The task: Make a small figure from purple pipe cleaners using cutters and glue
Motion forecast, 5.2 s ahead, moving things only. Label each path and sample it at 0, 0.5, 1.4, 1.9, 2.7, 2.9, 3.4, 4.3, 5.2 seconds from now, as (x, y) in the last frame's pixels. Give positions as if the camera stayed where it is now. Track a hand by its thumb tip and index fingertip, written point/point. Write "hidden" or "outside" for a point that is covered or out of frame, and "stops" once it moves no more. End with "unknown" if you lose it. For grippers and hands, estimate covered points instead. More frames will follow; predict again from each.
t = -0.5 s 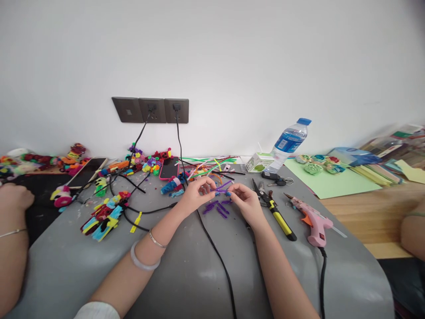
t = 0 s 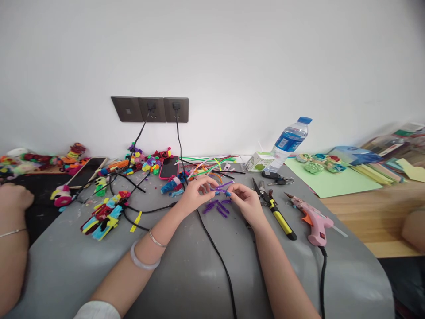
pink hot glue gun: (313, 218) (313, 218) (313, 218) (313, 218) (346, 208) (309, 200) (265, 202) (263, 203) (278, 201)
right hand: (226, 192)/(227, 194) (226, 193)/(226, 195) (232, 189)/(230, 189) (316, 219)/(323, 226) (324, 218)/(324, 221) (303, 212)/(292, 226) (266, 213)/(257, 222) (264, 214)/(255, 221) (278, 212)/(266, 223)

